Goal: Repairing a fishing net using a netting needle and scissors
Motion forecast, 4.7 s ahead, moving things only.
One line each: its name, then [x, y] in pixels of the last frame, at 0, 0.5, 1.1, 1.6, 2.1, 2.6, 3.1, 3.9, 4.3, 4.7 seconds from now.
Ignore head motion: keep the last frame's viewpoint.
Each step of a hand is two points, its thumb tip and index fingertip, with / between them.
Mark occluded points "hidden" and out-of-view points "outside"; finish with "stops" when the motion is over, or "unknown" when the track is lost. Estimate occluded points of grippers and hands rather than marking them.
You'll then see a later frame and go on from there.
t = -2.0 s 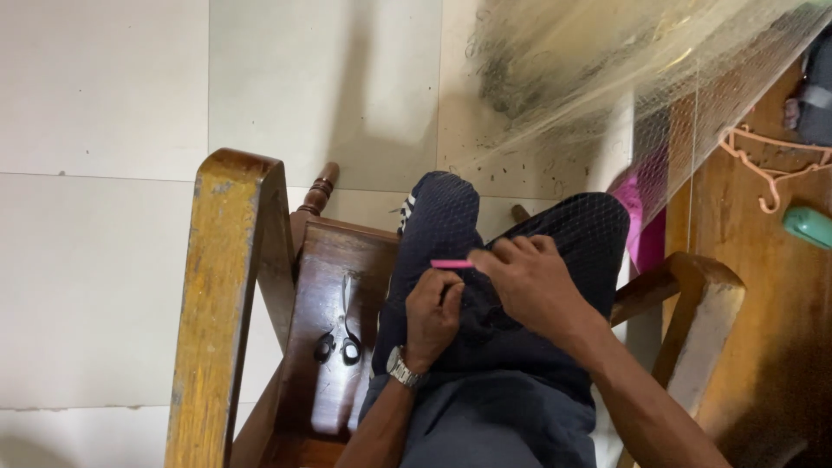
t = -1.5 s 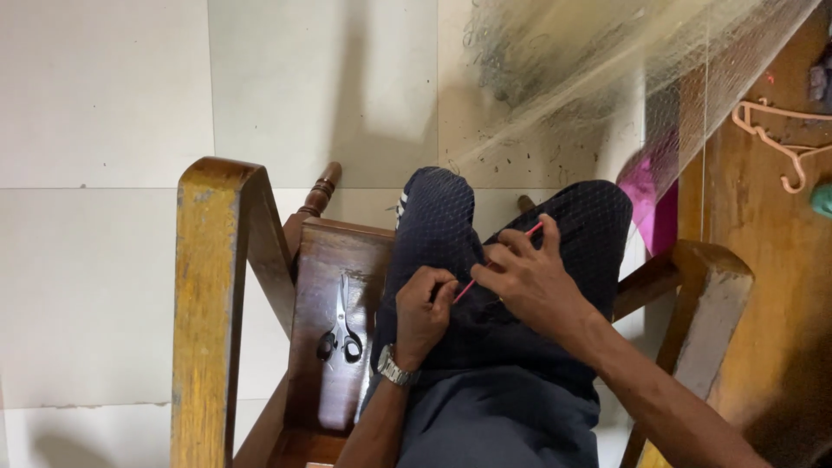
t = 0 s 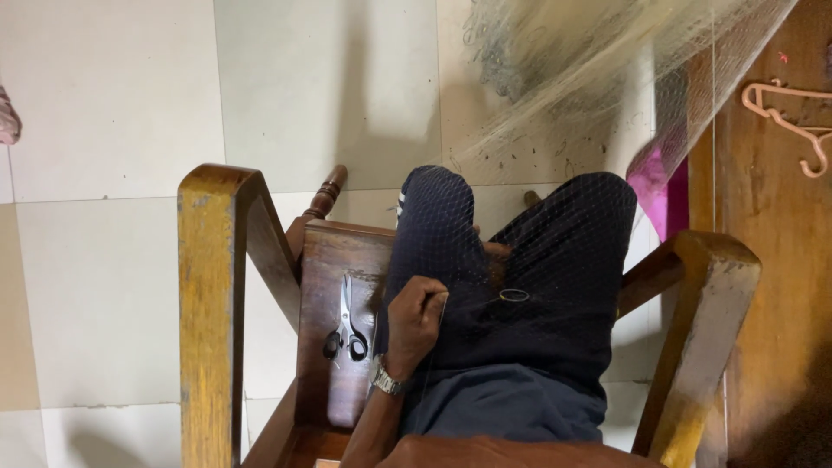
pink netting needle: hidden hidden hidden [494, 295] [474, 291] [440, 284] [404, 373] [602, 454] [729, 336] [640, 263]
translucent fishing net: [616, 101] [598, 102] [598, 101] [607, 103] [607, 102] [614, 106] [610, 105] [611, 106] [620, 105] [612, 105]
left hand: [443, 289]/[445, 293] [431, 296]/[433, 300] [439, 300]/[440, 301] [437, 289]/[442, 295] [433, 279]/[440, 290] [433, 277]/[437, 286] [446, 283]/[447, 295] [445, 298]/[444, 294] [447, 288]/[447, 284] [478, 342]/[481, 327]

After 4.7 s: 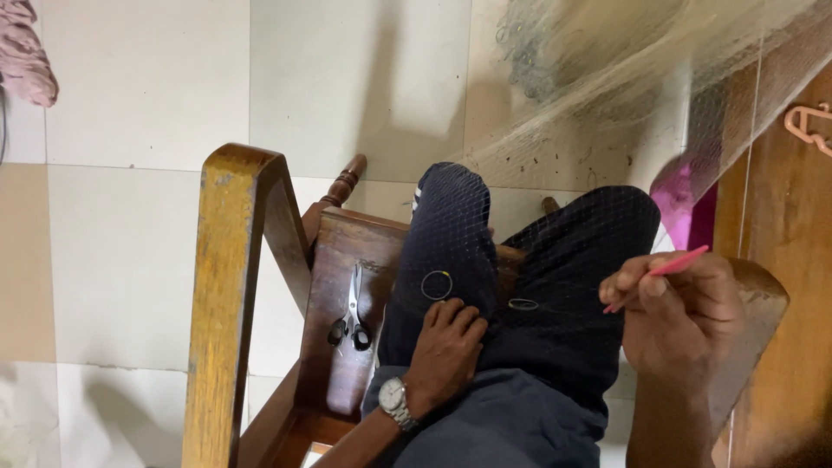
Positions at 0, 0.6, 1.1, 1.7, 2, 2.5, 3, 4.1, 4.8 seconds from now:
pink netting needle: [657, 274] [521, 274] [526, 269] [485, 282] [488, 289] [489, 297] [433, 271] [522, 119] [352, 357]
left hand: [480, 339]/[484, 325] [481, 342]/[477, 333] [472, 334]/[472, 330] [467, 335]/[467, 331] [468, 338]/[465, 332] [466, 338]/[466, 332] [457, 343]/[459, 341] [463, 320]/[472, 302] [457, 292]/[450, 301]
right hand: [650, 283]/[656, 270] [533, 281]/[524, 267] [540, 276]/[529, 262] [497, 289]/[496, 289] [496, 297]/[491, 283] [499, 307]/[492, 292] [446, 275]/[443, 279] [515, 114]/[495, 114] [358, 350]/[342, 357]

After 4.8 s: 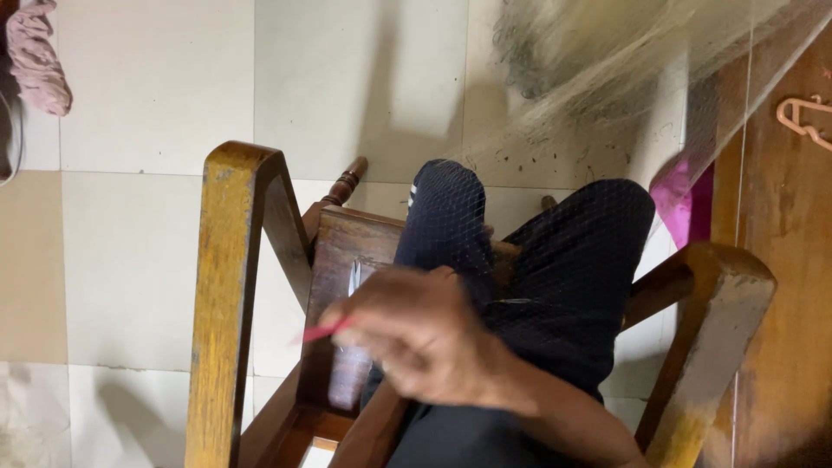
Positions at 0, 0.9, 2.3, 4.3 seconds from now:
pink netting needle: [331, 329] [295, 410] [447, 262] hidden
translucent fishing net: [642, 104] [629, 102] [614, 97] [608, 98]
left hand: [450, 286]/[444, 295] [453, 286]/[456, 286] [458, 285]/[459, 282] [447, 284]/[451, 283]
right hand: [338, 323]/[322, 328] [279, 453]/[269, 421] [451, 273]/[452, 252] [317, 440]/[307, 430]

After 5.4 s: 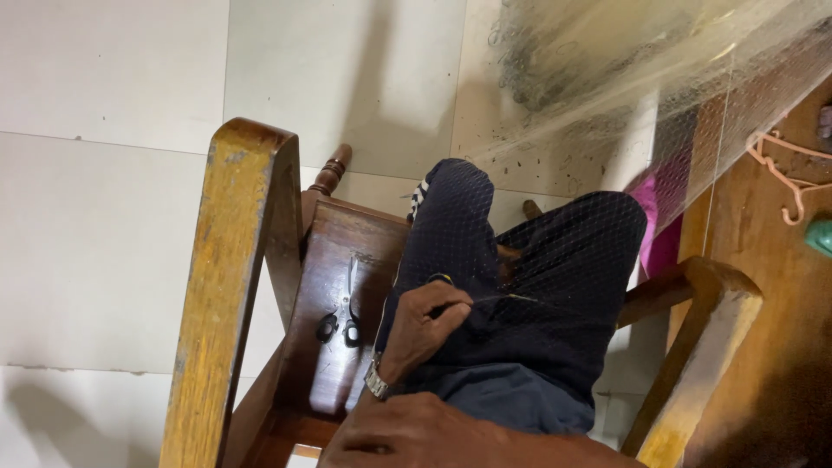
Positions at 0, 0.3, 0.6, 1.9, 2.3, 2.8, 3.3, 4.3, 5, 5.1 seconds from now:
pink netting needle: hidden [502, 287] [509, 292] [546, 173] [612, 125] [629, 115] [665, 325] [658, 353] [635, 326] [583, 292]
translucent fishing net: [627, 109] [629, 108] [629, 109] [628, 108] [621, 95] [624, 96] [644, 109] [659, 115] stops
left hand: [467, 304]/[471, 305] [456, 289]/[462, 299] [455, 284]/[461, 292] [461, 295]/[465, 287] [464, 303]/[466, 298] [470, 309]/[472, 307] [471, 294]/[470, 291] [483, 300]/[488, 305] [484, 296]/[487, 292] [481, 297]/[487, 297]
right hand: outside/[325, 462] [518, 304]/[509, 287] [525, 300]/[516, 291] [544, 175]/[546, 171] [613, 116]/[616, 122] [635, 108]/[638, 116] [643, 324]/[622, 307] [655, 357]/[632, 341] [634, 330]/[618, 312] [598, 299]/[589, 283]

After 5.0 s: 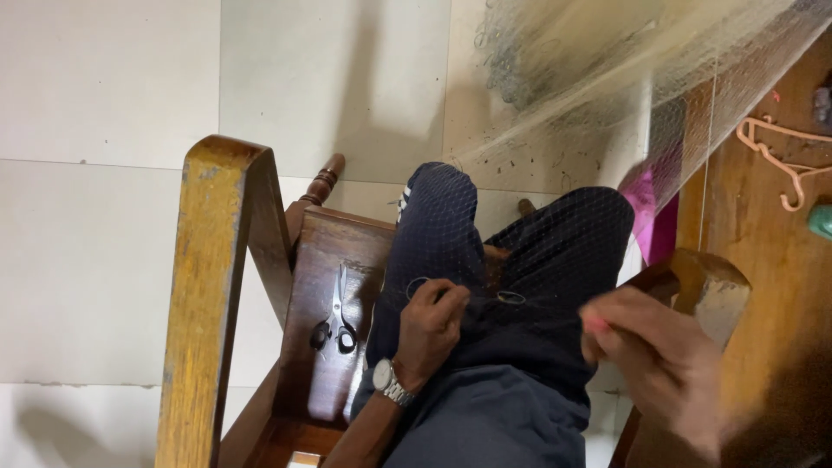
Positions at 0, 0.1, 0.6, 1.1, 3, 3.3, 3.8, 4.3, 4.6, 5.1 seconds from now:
pink netting needle: [597, 321] [551, 290] [537, 273] [508, 260] [416, 401] [423, 392] [451, 390] [441, 390] [438, 393] [384, 377]
translucent fishing net: [619, 107] [620, 108] [601, 106] [590, 105] [606, 111] [608, 113] [628, 117] [629, 117] [632, 115] [610, 104]
left hand: [464, 297]/[467, 293] [461, 299]/[466, 298] [459, 311]/[463, 312] [452, 319]/[455, 321] [447, 302]/[450, 292] [448, 303]/[455, 287] [454, 299]/[452, 289] [453, 292]/[458, 290] stops
right hand: [596, 326]/[580, 308] [566, 296]/[557, 281] [513, 282]/[512, 278] [501, 265]/[484, 271] outside outside outside outside/[344, 467] outside outside/[275, 452]

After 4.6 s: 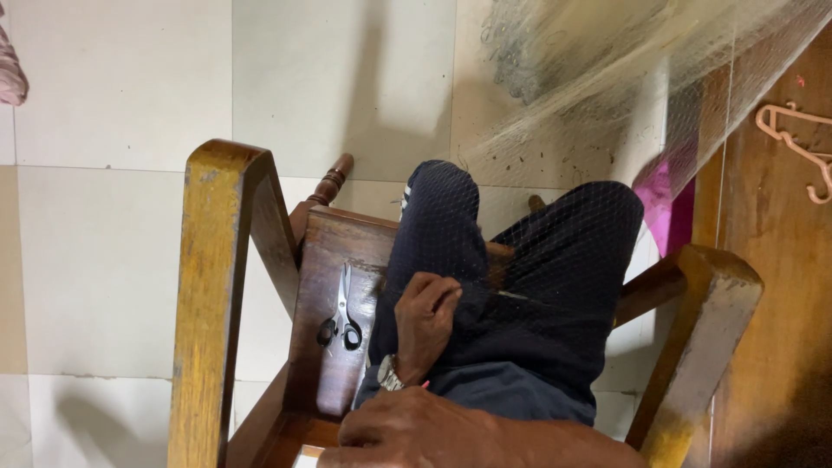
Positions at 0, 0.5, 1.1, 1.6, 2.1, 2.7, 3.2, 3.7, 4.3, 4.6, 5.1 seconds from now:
pink netting needle: [424, 386] [367, 370] [494, 256] [472, 292] [443, 268] [454, 250] [470, 256] [473, 209] [526, 181] [488, 193] [506, 230]
translucent fishing net: [629, 104] [605, 93] [596, 87] [597, 90] [592, 93] [586, 88] [600, 95] stops
right hand: outside/[322, 460] [279, 460]/[261, 441] [512, 268]/[506, 261] [488, 305]/[482, 288] [453, 271]/[452, 277] [445, 240]/[441, 231] [472, 250]/[463, 243] [487, 226]/[466, 222] [523, 172]/[520, 154] [506, 197]/[501, 211] [498, 244]/[480, 242]

